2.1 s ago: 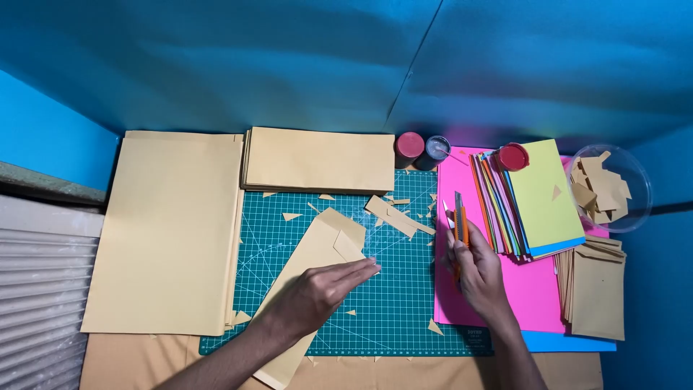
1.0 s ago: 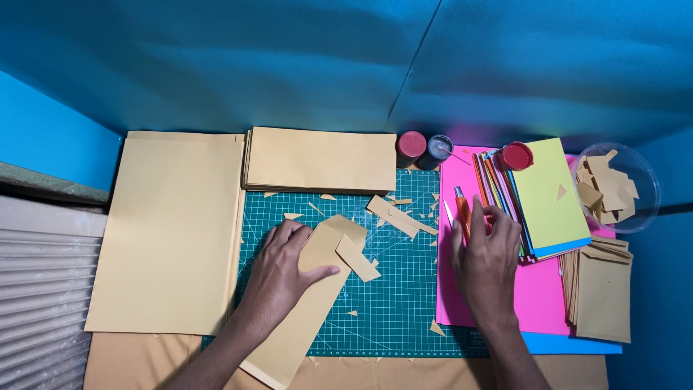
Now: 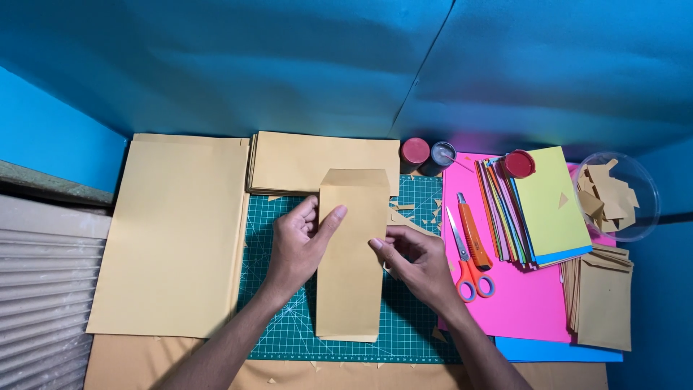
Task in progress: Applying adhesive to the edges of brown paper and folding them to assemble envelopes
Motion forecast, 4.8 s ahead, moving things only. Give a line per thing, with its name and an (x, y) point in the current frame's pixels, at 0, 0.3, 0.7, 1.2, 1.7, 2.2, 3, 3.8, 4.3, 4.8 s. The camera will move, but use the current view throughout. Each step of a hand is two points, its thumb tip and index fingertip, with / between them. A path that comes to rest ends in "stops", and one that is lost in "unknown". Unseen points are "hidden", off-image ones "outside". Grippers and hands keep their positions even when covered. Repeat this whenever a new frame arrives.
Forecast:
long brown paper envelope: (352, 255) (359, 256) (359, 261) (358, 295) (360, 291) (361, 285) (358, 279) (331, 203) (344, 244) (360, 272)
left hand: (348, 210)/(346, 208) (325, 211)/(333, 222) (330, 213)/(336, 227) (360, 233)/(359, 234) (341, 224)/(350, 231) (356, 235)/(352, 227) (354, 230)/(348, 222) (275, 191)/(253, 168) (287, 231)/(301, 227) (353, 265)/(354, 252)
right hand: (376, 244)/(373, 235) (380, 236)/(377, 231) (384, 236)/(382, 224) (384, 228)/(381, 224) (397, 226)/(386, 223) (399, 224)/(386, 222) (383, 234)/(378, 237) (411, 222)/(421, 197) (421, 216)/(430, 201) (406, 221)/(414, 203)

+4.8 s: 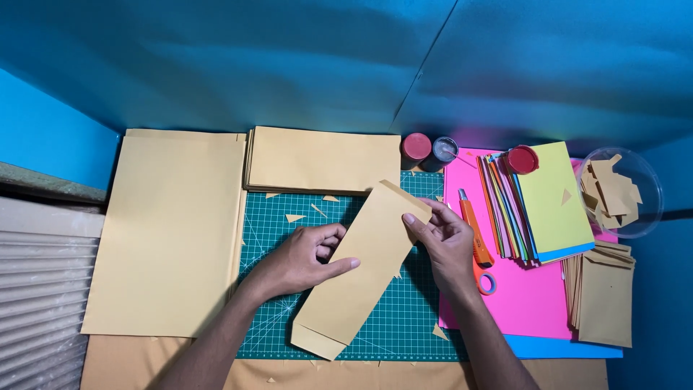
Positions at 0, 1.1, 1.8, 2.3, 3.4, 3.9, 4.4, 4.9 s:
long brown paper envelope: (361, 271) (355, 298) (355, 295) (355, 296) (321, 308) (328, 307) (324, 307) (322, 310)
thin pink glue applicator: (460, 158) (460, 158) (460, 158) (459, 149) (409, 210) (395, 228) (378, 224) (379, 227)
left hand: (354, 264)/(355, 250) (339, 214)/(340, 217) (348, 224)/(333, 198) (348, 223)/(340, 201) (350, 237)/(347, 220) (364, 269)/(354, 233) (364, 272)/(366, 241) (362, 273)/(366, 245)
right hand: (408, 219)/(415, 200) (389, 233)/(393, 210) (467, 178)/(489, 158) (471, 156)/(473, 146) (418, 218)/(414, 206) (394, 232)/(393, 224) (385, 227)/(382, 222) (382, 229)/(378, 222)

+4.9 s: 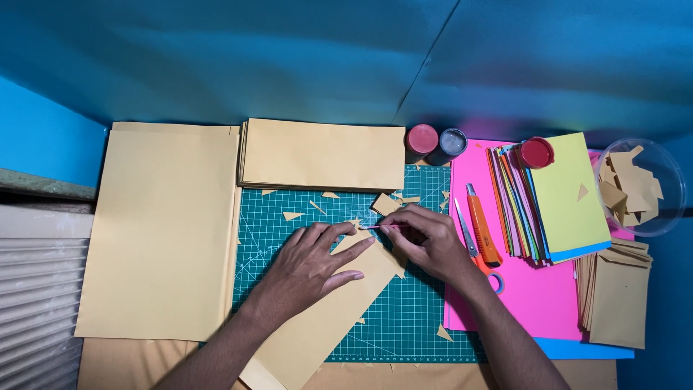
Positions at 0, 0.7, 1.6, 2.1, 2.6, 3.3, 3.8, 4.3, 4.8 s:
thin pink glue applicator: (381, 226) (379, 227) (380, 232) (381, 230) (384, 230) (387, 231) (390, 235) (392, 239) (400, 241)
right hand: (384, 228)/(380, 221) (382, 228)/(379, 223) (385, 231)/(382, 227) (386, 231)/(383, 227) (391, 230)/(386, 226) (388, 233)/(385, 229) (392, 236)/(389, 231) (395, 239)/(390, 234) (397, 243)/(393, 239)

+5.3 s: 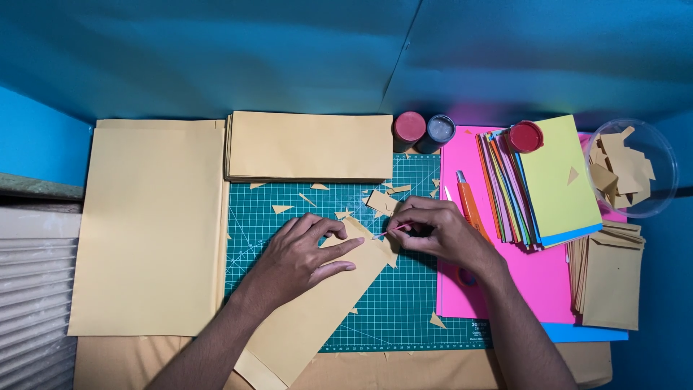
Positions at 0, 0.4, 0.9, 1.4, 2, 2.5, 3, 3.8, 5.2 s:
thin pink glue applicator: (391, 231) (392, 232) (395, 236) (397, 237) (400, 240) (405, 244) (400, 240) (382, 232) (359, 214)
right hand: (388, 234)/(385, 228) (391, 235)/(386, 230) (394, 239)/(391, 236) (398, 240)/(393, 237) (402, 240)/(397, 238) (408, 247)/(404, 245) (401, 242)/(396, 238) (387, 234)/(382, 228) (367, 217)/(361, 207)

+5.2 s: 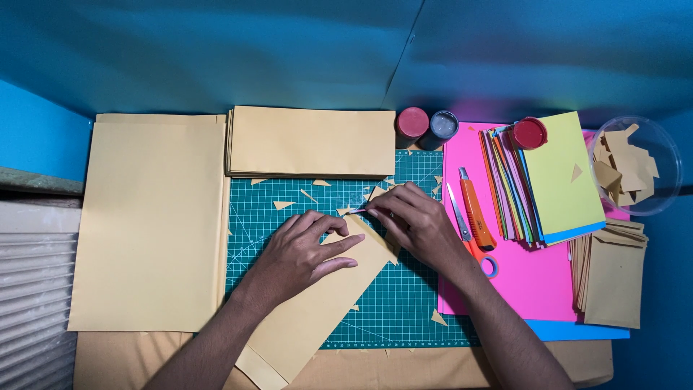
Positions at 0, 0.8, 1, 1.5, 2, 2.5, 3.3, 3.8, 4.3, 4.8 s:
long brown paper envelope: (317, 300) (317, 300) (317, 299) (317, 299) (317, 299) (315, 298) (315, 303) (330, 295) (346, 304) (346, 304)
thin pink glue applicator: (361, 210) (367, 217) (375, 223) (388, 231) (404, 242) (460, 125) (459, 137) stops
left hand: (354, 263)/(356, 243) (354, 263)/(356, 244) (353, 263)/(355, 244) (354, 263)/(355, 244) (354, 263)/(354, 243) (352, 260)/(347, 245) (353, 260)/(334, 215) (342, 238)/(328, 210) (333, 232)/(339, 214) (338, 233)/(350, 221)
right hand: (369, 213)/(362, 204) (372, 218)/(369, 210) (378, 223)/(375, 216) (392, 229)/(388, 223) (405, 243)/(400, 239) (475, 131)/(469, 127) (379, 248)/(385, 220) (377, 244)/(382, 200) (369, 234)/(368, 214) (365, 233)/(363, 216)

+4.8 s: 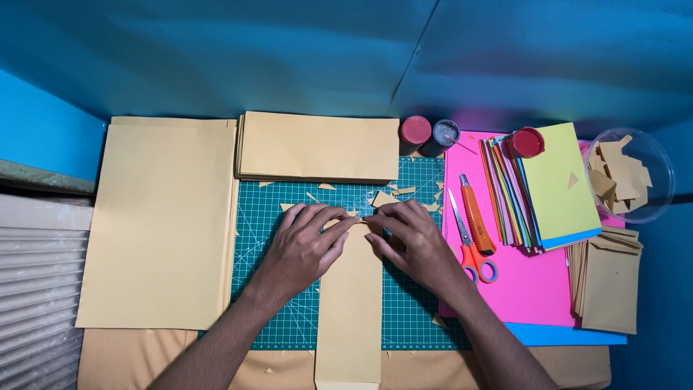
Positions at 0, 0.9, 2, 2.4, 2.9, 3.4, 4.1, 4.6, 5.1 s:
long brown paper envelope: (350, 304) (350, 304) (357, 305) (358, 307) (357, 305) (358, 305) (358, 305) (358, 306) (362, 289)
left hand: (344, 235)/(354, 223) (339, 244)/(351, 228) (343, 252)/(351, 233) (337, 256)/(339, 228) (312, 258)/(348, 230) (323, 257)/(364, 230) (341, 265)/(352, 231) (352, 263)/(340, 207) (324, 228)/(329, 221)
right hand: (369, 236)/(367, 219) (376, 238)/(358, 226) (378, 251)/(355, 233) (387, 255)/(369, 231) (382, 260)/(362, 230) (387, 257)/(370, 229) (373, 256)/(372, 223) (370, 255)/(386, 218) (380, 268)/(387, 229)

